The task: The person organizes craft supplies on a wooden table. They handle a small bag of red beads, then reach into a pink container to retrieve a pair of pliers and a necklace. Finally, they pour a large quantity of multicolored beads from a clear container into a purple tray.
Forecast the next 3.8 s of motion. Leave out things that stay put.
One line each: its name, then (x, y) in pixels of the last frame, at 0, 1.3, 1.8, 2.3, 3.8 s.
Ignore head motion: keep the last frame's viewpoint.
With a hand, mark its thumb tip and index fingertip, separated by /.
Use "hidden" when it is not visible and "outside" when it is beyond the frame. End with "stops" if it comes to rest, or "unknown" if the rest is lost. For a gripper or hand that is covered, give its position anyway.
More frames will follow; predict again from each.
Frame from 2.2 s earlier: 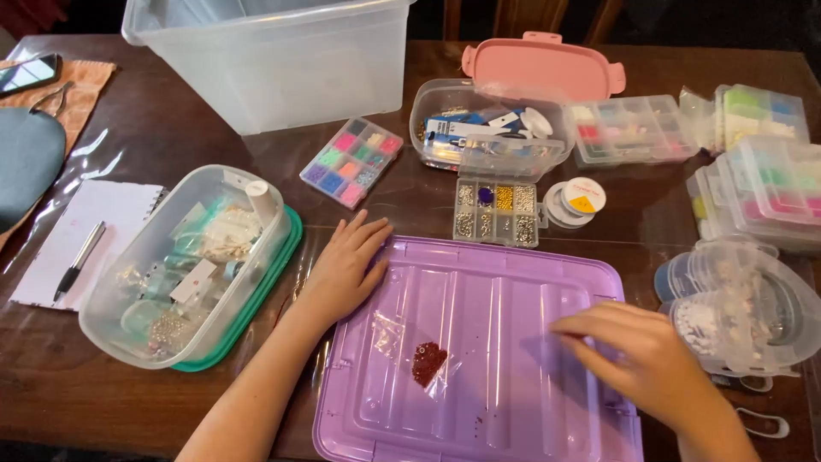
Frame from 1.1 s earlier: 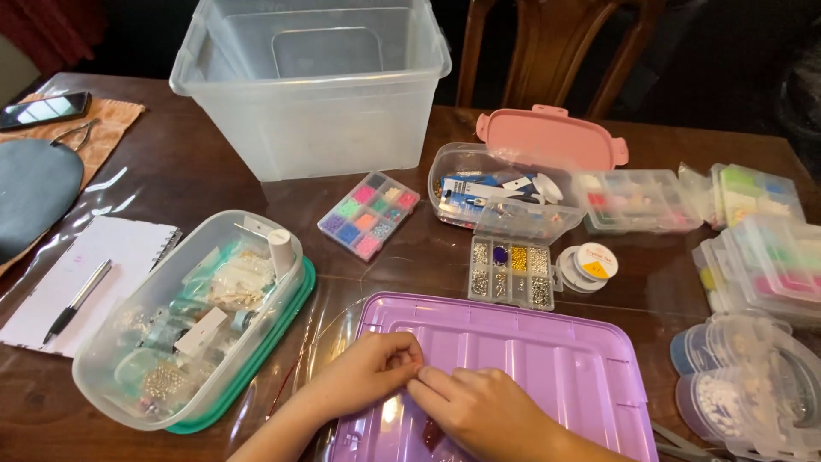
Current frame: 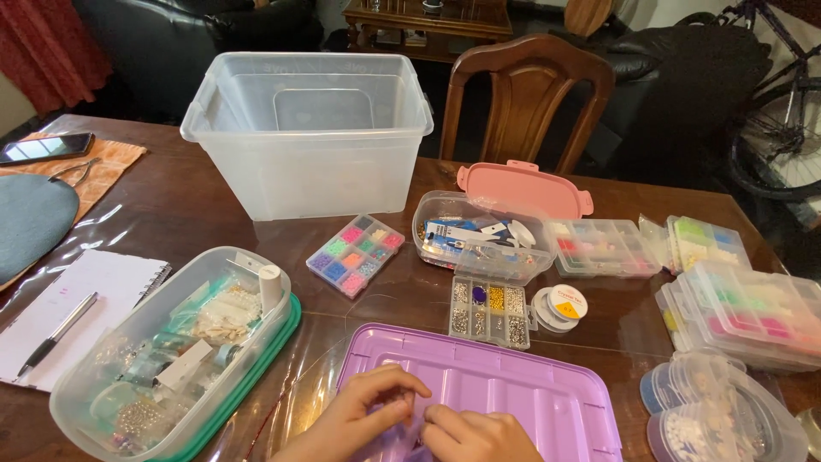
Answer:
small clear bag of red beads: (413, 443) (415, 424) (410, 416) (433, 394) (430, 405)
left hand: (409, 404)/(428, 396) (401, 398)/(446, 430) (398, 388)/(438, 415) (416, 369)/(453, 388) (421, 375)/(452, 403)

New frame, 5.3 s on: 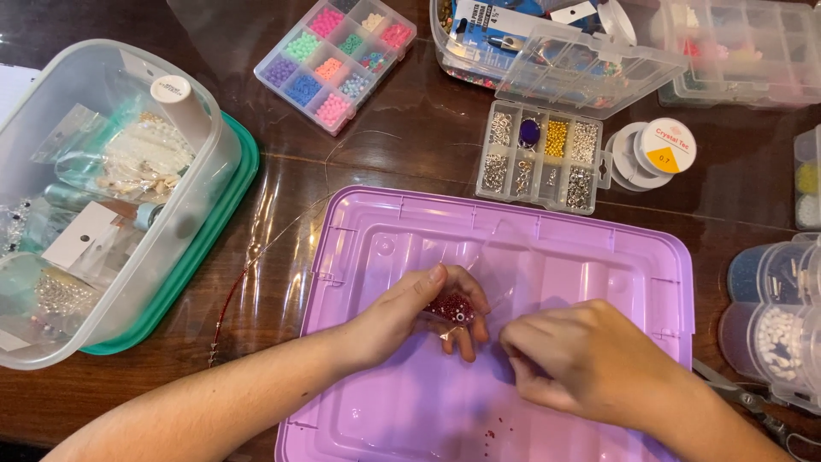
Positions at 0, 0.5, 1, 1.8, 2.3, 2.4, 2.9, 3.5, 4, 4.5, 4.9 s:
small clear bag of red beads: (455, 308) (466, 325) (455, 306) (451, 311) (454, 312) (453, 312) (456, 312) (463, 317) (444, 295) (445, 294) (457, 308)
left hand: (446, 268)/(481, 312) (458, 290)/(486, 329) (447, 268)/(479, 311) (450, 267)/(478, 310) (451, 270)/(478, 314) (450, 270)/(479, 316) (452, 271)/(479, 315) (459, 275)/(485, 322) (430, 249)/(468, 294) (434, 248)/(471, 294) (454, 271)/(478, 311)
right hand: (519, 363)/(529, 354) (552, 329)/(552, 319) (519, 425)/(527, 438) unknown

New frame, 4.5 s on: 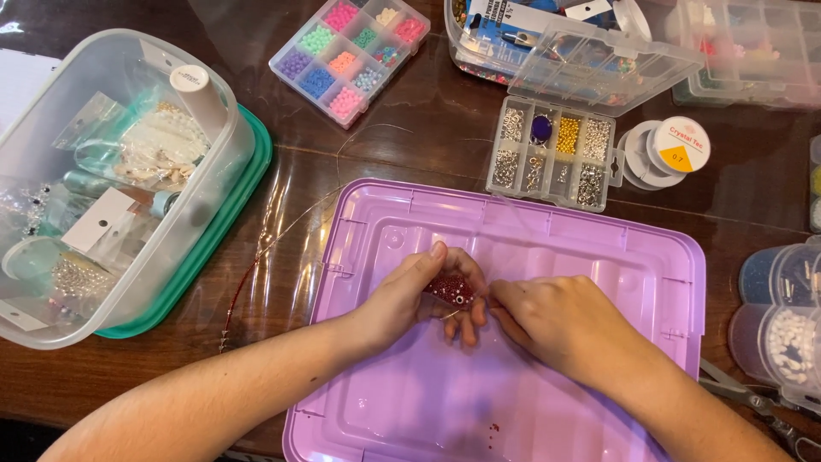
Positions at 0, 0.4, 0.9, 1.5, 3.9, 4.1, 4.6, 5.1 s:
small clear bag of red beads: (454, 289) (465, 303) (464, 299) (464, 299) (468, 319) stops
left hand: (445, 242)/(480, 289) (464, 266)/(486, 306) (458, 258)/(485, 305) (458, 259)/(486, 305) (470, 282)/(490, 331) stops
right hand: (497, 308)/(513, 311) (577, 311)/(590, 306) (539, 394)/(535, 376) (505, 428)/(525, 439) outside/(617, 453) outside/(515, 439) outside/(517, 435) (629, 414)/(589, 367)

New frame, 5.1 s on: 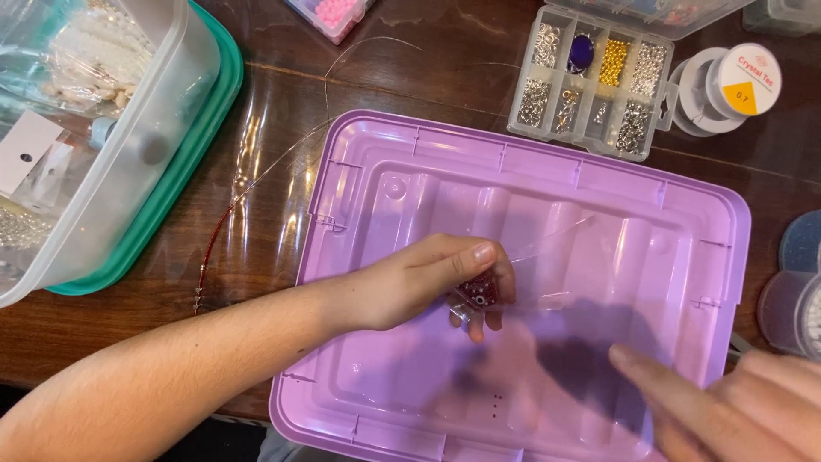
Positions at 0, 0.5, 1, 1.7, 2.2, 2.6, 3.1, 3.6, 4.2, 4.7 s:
small clear bag of red beads: (482, 289) (483, 287) (482, 287) (485, 272) stops
left hand: (491, 248)/(506, 302) (490, 244)/(504, 302) (490, 244)/(506, 302) (485, 239)/(512, 278) stops
right hand: (657, 392)/(620, 343) (634, 292)/(597, 252) (634, 308)/(625, 257) (585, 324)/(580, 264) (596, 320)/(586, 271) (599, 324)/(590, 275) (598, 324)/(591, 276) (571, 363)/(554, 334) (553, 437)/(514, 390) (554, 436)/(502, 404)

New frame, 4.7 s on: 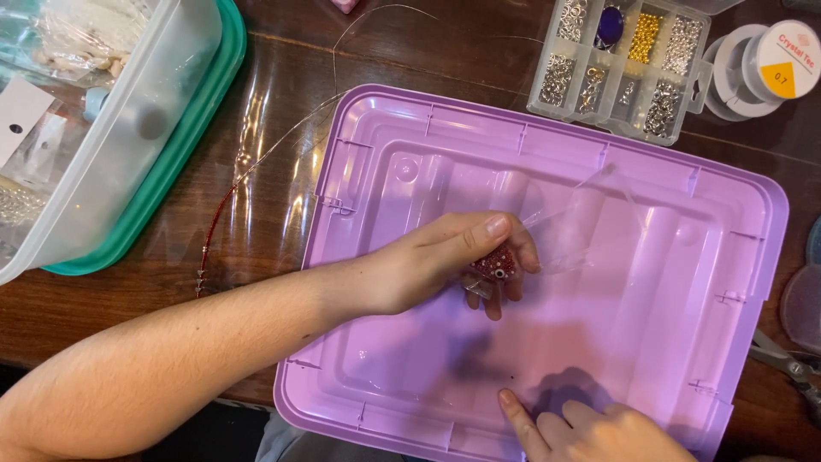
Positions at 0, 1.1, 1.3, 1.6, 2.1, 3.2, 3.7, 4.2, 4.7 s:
small clear bag of red beads: (498, 263) (498, 264) (497, 267) (505, 281) (498, 270) (487, 244) stops
left hand: (501, 220)/(528, 269) (502, 223)/(528, 272) (504, 227)/(528, 278) (512, 247)/(527, 299) (499, 224)/(524, 274) (485, 187)/(518, 251) stops
right hand: (561, 428)/(508, 394) (604, 415)/(552, 374) (679, 399)/(648, 404) (651, 289)/(657, 267) (724, 298)/(710, 253) (549, 390)/(506, 350) (575, 405)/(539, 388) (578, 398)/(524, 345) (564, 359)/(532, 308)

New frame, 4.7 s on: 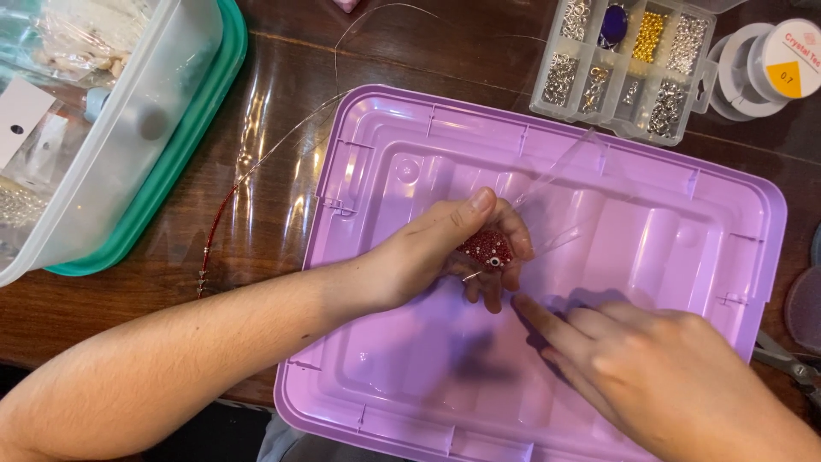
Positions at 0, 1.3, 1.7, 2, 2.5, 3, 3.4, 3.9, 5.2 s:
small clear bag of red beads: (490, 248) (495, 257) (499, 285) (521, 288) (524, 265) (508, 270) (511, 264) (504, 268) (514, 251)
left hand: (488, 192)/(522, 256) (517, 290)/(534, 258) (518, 307)/(547, 285) (516, 297)/(542, 284) (521, 277)/(536, 251) (514, 268)/(530, 253) (509, 248)/(523, 250) (472, 200)/(511, 232) (518, 293)/(541, 250)
right hand: (567, 363)/(535, 311) (803, 290)/(818, 265) (546, 313)/(555, 262) (531, 295)/(539, 289) (537, 249)/(540, 246) (511, 254)/(520, 236) (527, 242)/(531, 243) (579, 285)/(557, 255) (515, 276)/(499, 276)

